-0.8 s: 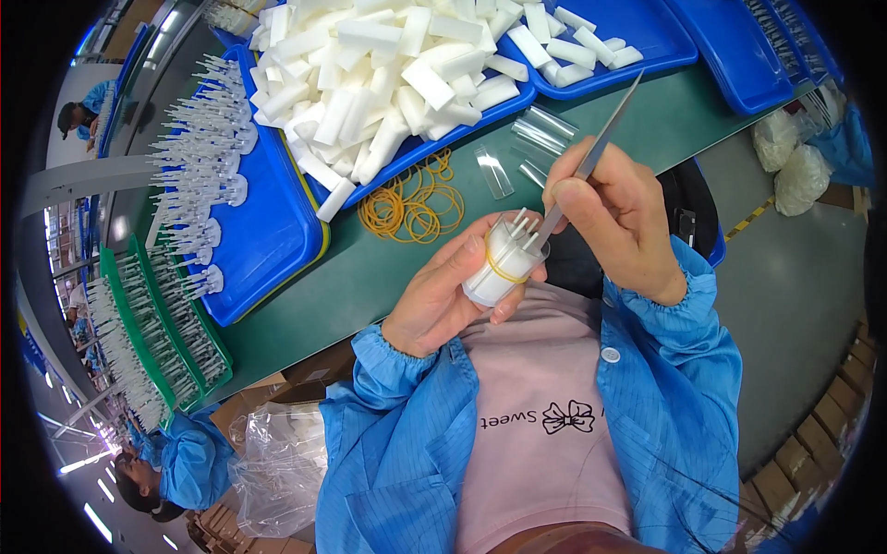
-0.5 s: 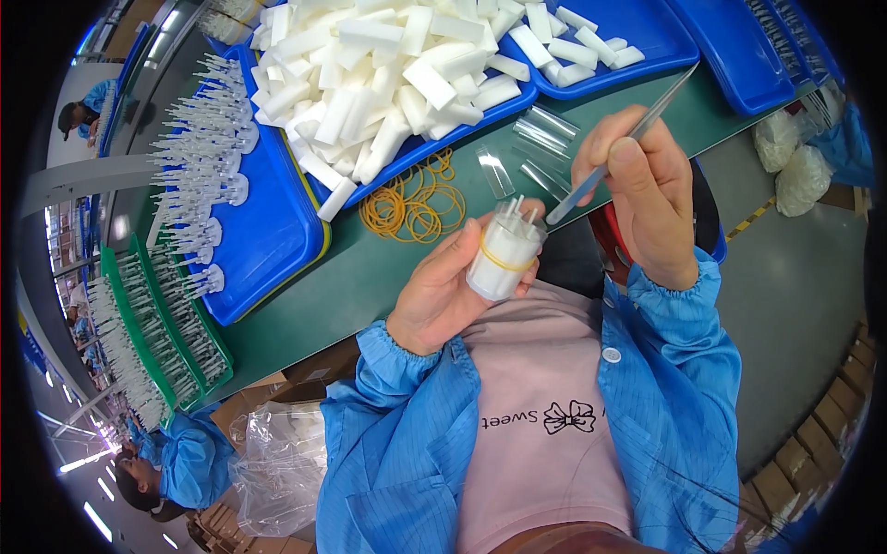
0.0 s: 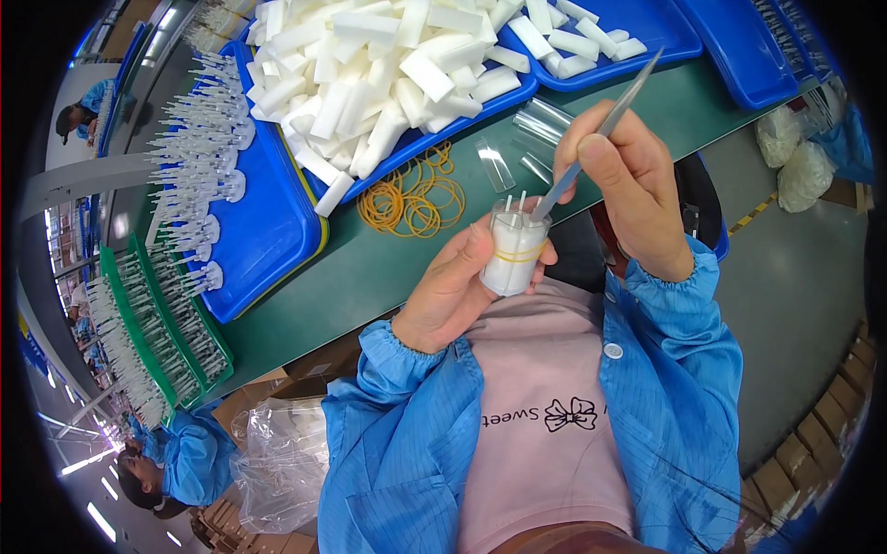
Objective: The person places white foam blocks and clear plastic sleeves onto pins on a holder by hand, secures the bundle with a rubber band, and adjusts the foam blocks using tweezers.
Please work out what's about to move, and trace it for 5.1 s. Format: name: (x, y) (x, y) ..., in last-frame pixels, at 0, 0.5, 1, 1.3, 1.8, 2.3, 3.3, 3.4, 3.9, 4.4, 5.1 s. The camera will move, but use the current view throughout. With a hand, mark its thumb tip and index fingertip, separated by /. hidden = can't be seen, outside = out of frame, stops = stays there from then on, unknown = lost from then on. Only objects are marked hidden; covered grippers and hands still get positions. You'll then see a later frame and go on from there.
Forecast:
rubber-banded pin holder with white foam and clear sleeves: (514, 251) (519, 253) (528, 248) (530, 252) (523, 250) (524, 251) (503, 247) (509, 249) (510, 238) (500, 237) (521, 230)
metal tweezers: (599, 137) (585, 152) (593, 134) (578, 148) (619, 138) (614, 135) (664, 105) (661, 97) stops
left hand: (474, 225)/(538, 210) (495, 233)/(527, 207) (497, 215)/(548, 202) (498, 212)/(547, 208) (486, 203)/(552, 215) (490, 202)/(554, 212) (463, 229)/(545, 204) (466, 230)/(548, 201) (459, 195)/(552, 191) (460, 195)/(539, 191) (475, 204)/(531, 188)
right hand: (590, 142)/(570, 149) (560, 176)/(552, 180) (579, 142)/(562, 152) (557, 169)/(549, 174) (606, 147)/(584, 155) (605, 135)/(583, 153) (680, 114)/(670, 97) (675, 115)/(665, 93) outside (594, 373)/(592, 320) (535, 268)/(515, 190)

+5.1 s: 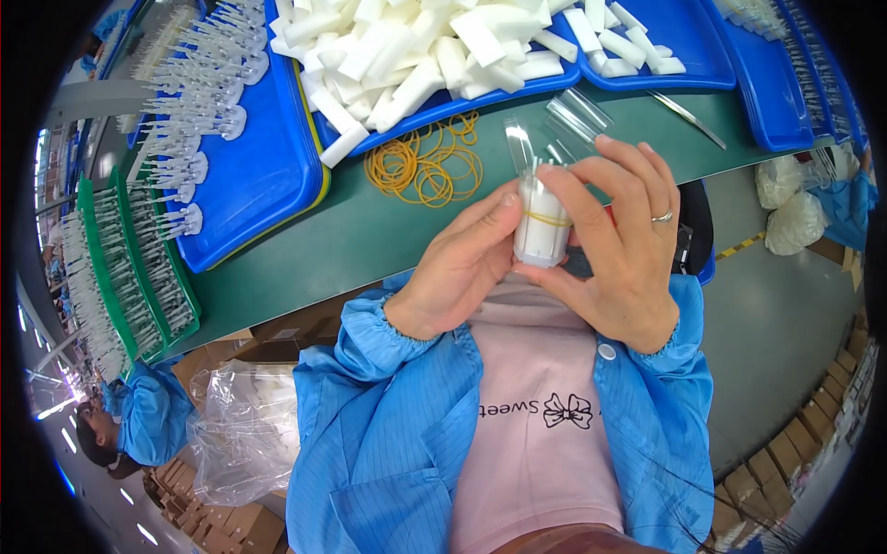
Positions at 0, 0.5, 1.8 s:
left hand: (503, 182)/(556, 178) (516, 182)/(566, 175) (538, 218)/(536, 159)
right hand: (548, 259)/(551, 175) (548, 255)/(571, 164) (551, 258)/(556, 184)

